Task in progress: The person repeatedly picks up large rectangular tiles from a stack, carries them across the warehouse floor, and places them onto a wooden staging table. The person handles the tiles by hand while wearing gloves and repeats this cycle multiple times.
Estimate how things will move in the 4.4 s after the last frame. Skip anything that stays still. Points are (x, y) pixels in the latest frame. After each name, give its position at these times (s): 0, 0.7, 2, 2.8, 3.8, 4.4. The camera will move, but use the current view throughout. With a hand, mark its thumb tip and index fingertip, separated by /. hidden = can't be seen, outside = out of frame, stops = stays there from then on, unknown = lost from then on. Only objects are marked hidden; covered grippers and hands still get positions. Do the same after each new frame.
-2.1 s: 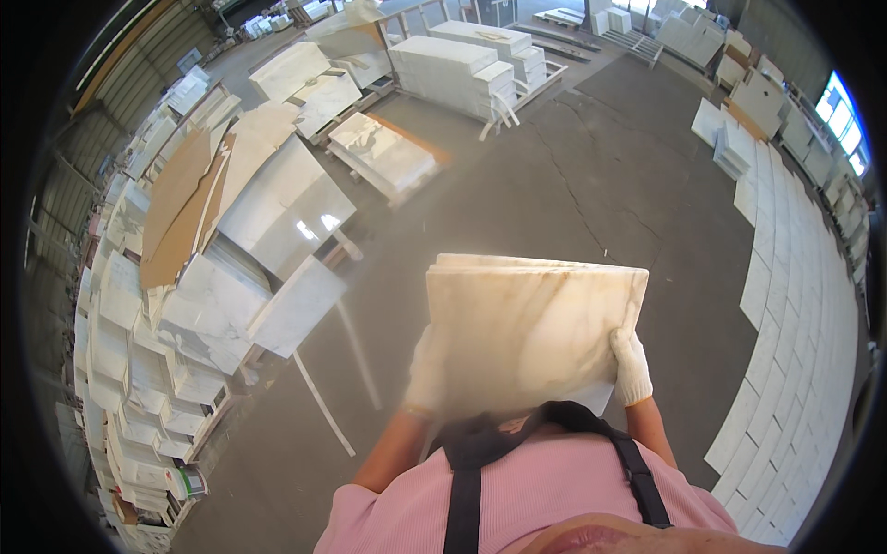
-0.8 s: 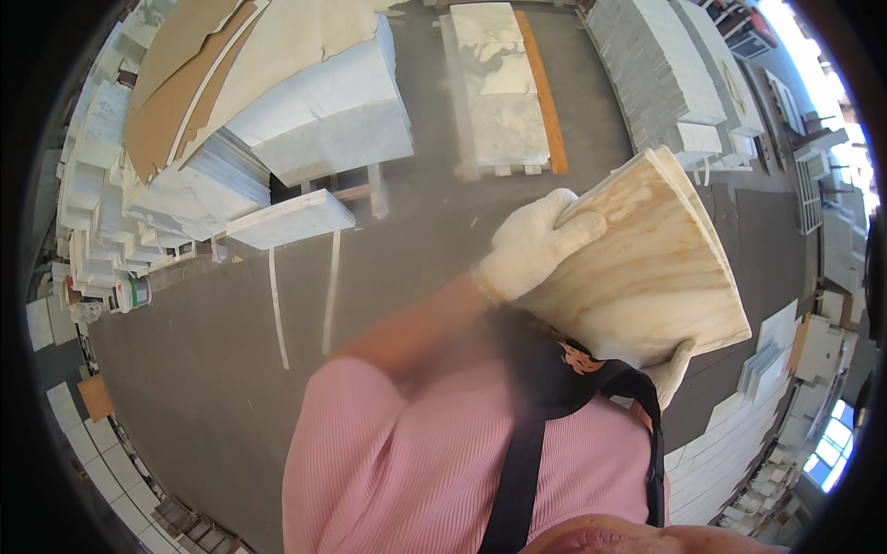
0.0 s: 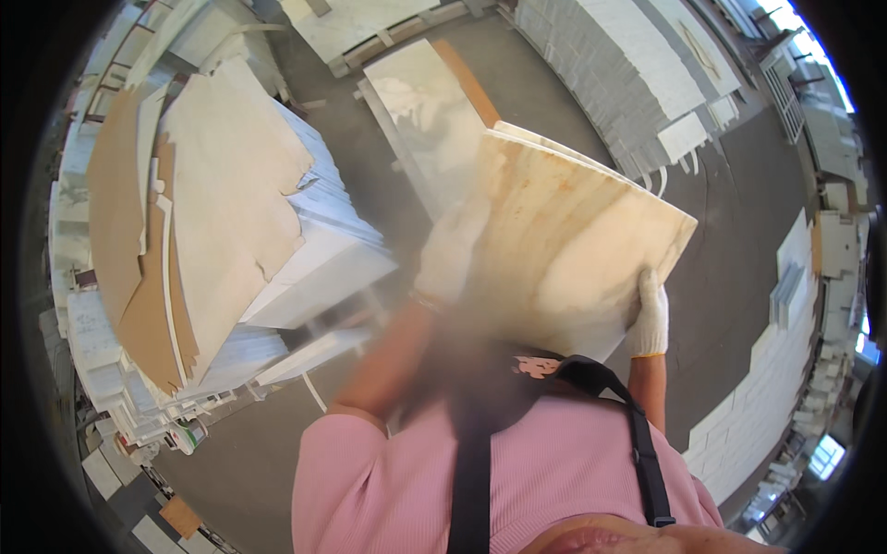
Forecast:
stack of gold-veined marble tiles: (571, 247) (551, 194) (470, 165) (470, 173) (443, 140) (437, 133)
left hand: (480, 202)/(486, 207) (478, 167)/(476, 182) (436, 180)/(433, 170) (435, 182)/(434, 173) (415, 175)/(420, 178) (419, 158)/(422, 165)
right hand: (647, 270)/(640, 257) (611, 209)/(602, 214) (525, 164)/(521, 172) (528, 175)/(524, 182) (483, 137)/(484, 133) (472, 118)/(479, 123)

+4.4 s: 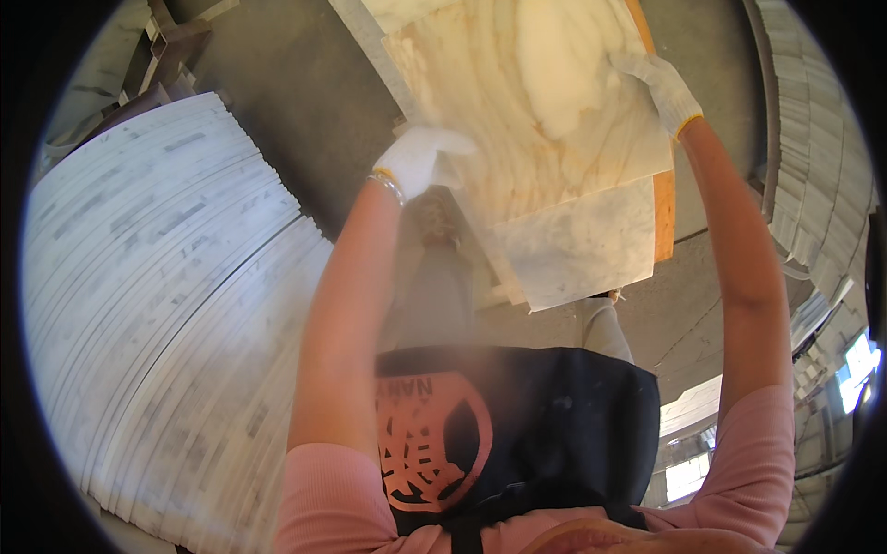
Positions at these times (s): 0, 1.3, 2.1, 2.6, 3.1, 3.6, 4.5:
stack of gold-veined marble tiles: (529, 100) (540, 84) (536, 93) (531, 55) (531, 55) (531, 55) hidden
left hand: (465, 140)/(471, 144) (466, 153)/(448, 149) (442, 145)/(439, 138) (420, 307)/(409, 285) (502, 422)/(505, 407) (471, 439)/(458, 403) (557, 459)/(557, 444)
right hand: (616, 62)/(614, 61) (638, 119)/(637, 113) (620, 106)/(613, 105) (652, 328)/(652, 313) (685, 390)/(688, 383) (546, 450)/(547, 443) (407, 452)/(404, 447)

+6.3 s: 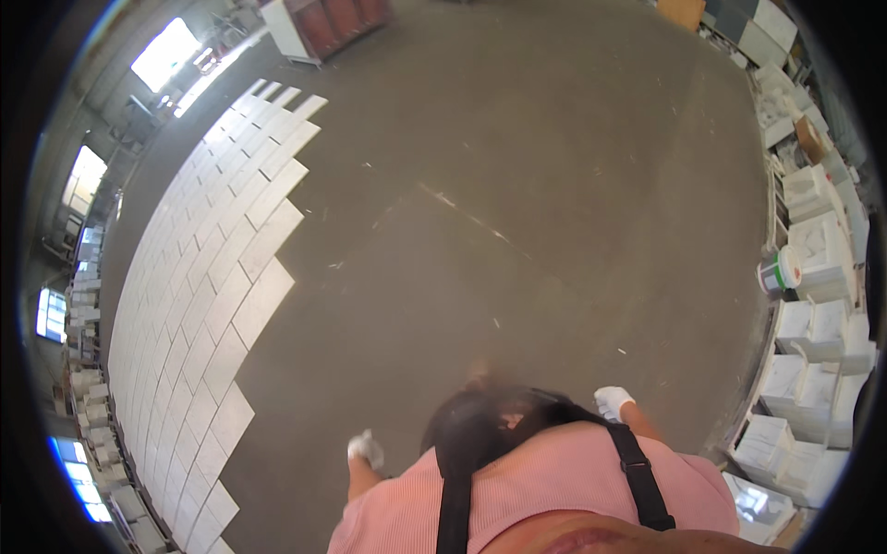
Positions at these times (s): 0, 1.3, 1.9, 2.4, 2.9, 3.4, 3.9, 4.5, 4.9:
left hand: (375, 433)/(376, 437) (398, 90)/(400, 90) (393, 86)/(398, 88) (403, 37)/(403, 38) (414, 35)/(412, 36) (399, 27)/(398, 29) (407, 2)/(407, 3) outside outside
right hand: (597, 400)/(597, 404) (558, 152)/(562, 156) (501, 29)/(503, 31) (522, 54)/(526, 59) (503, 20)/(502, 21) (476, 6)/(475, 7) (479, 1)/(479, 3) outside outside

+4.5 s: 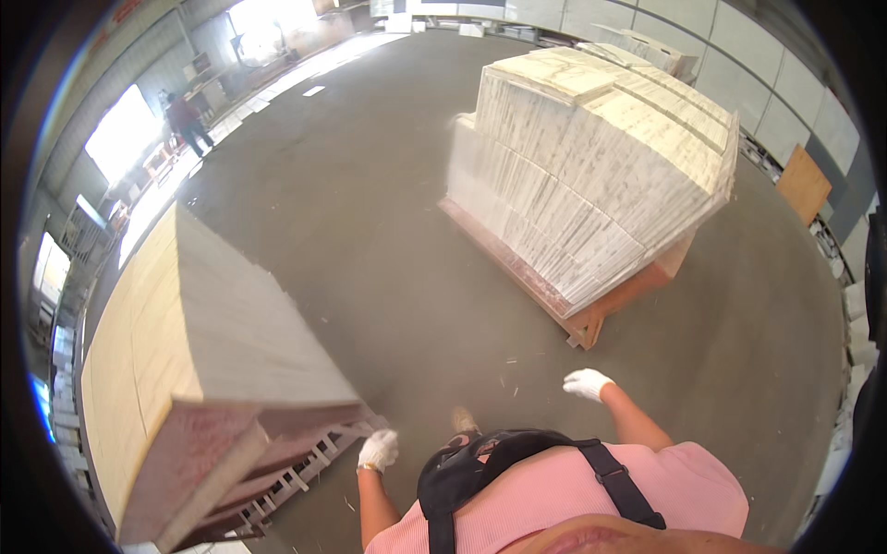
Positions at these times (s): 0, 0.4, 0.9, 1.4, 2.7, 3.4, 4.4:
grey-veined white marble tile: (552, 73) (552, 73) (552, 73) (554, 79) (572, 89) (404, 86) (437, 58)
left hand: (397, 438)/(398, 439) (404, 224)/(404, 224) (423, 105)/(425, 112) (507, 68)/(510, 70) (511, 52)/(508, 66) (378, 89)/(384, 98) (416, 54)/(418, 61)
right hand: (566, 386)/(566, 379) (601, 275)/(597, 277) (610, 111)/(613, 117) (606, 110)/(611, 122) (681, 131)/(680, 133) (435, 84)/(445, 88) (455, 64)/(460, 69)

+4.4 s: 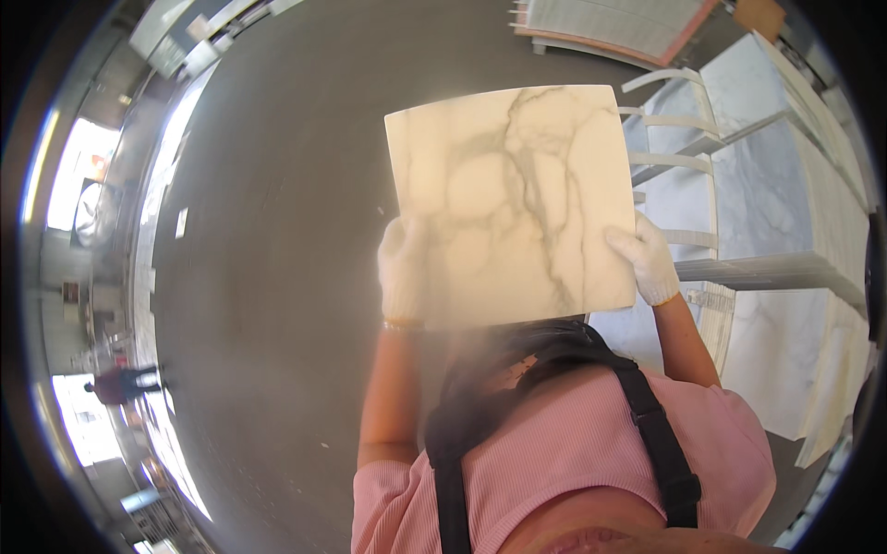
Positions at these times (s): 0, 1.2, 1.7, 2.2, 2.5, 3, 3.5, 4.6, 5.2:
grey-veined white marble tile: (513, 205) (690, 38) (755, 53) (801, 103) (803, 110) (796, 99) (795, 81) (799, 105) (785, 58)
left hand: (418, 217)/(426, 219) outside/(651, 16) (745, 30)/(739, 38) (797, 79)/(793, 85) (803, 91)/(796, 95) (800, 76)/(795, 83) (772, 56)/(775, 68) (765, 50)/(769, 56) (761, 38)/(764, 57)
right hand: (613, 232)/(604, 217) (725, 98)/(726, 107) (778, 98)/(777, 115) (821, 138)/(816, 152) (824, 147)/(818, 160) (827, 155)/(830, 176) (799, 110)/(811, 131) (804, 130)/(793, 136) (787, 80)/(780, 91)

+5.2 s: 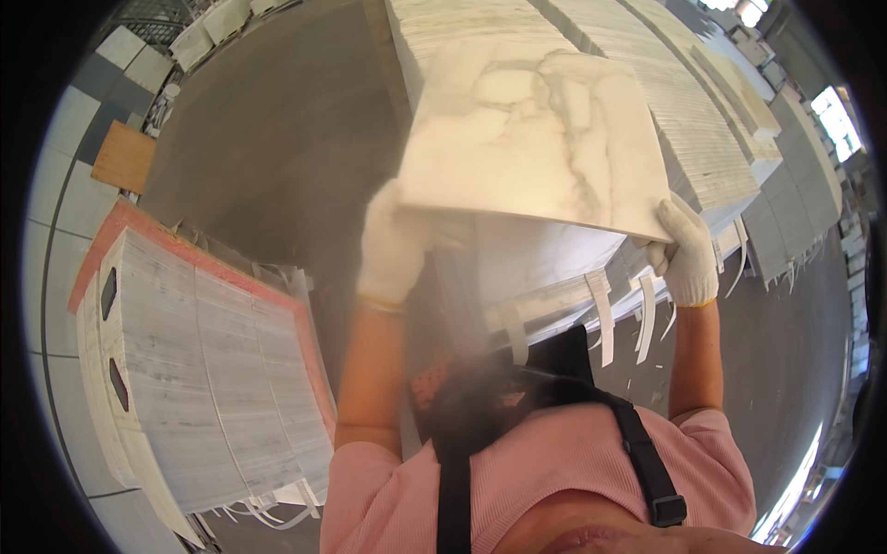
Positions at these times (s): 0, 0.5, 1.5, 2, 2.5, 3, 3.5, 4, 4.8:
grey-veined white marble tile: (534, 136) (515, 157) (522, 161) (477, 192) (367, 325) (269, 260) (255, 173) (253, 104) (319, 17)
left hand: (395, 182)/(442, 182) (359, 163)/(410, 181) (436, 99)/(451, 114) (338, 175)/(370, 162) (289, 310)/(303, 291) (220, 275)/(230, 266) (208, 200)/(218, 196) (207, 136)/(217, 138) (282, 22)/(286, 27)
right hand: (670, 196)/(641, 202) (623, 226)/(602, 225) (614, 186)/(603, 201) (553, 319)/(597, 289) (440, 371)/(459, 344) (318, 263)/(333, 257) (293, 170)/(319, 172) (284, 87)/(303, 90) (339, 15)/(351, 23)

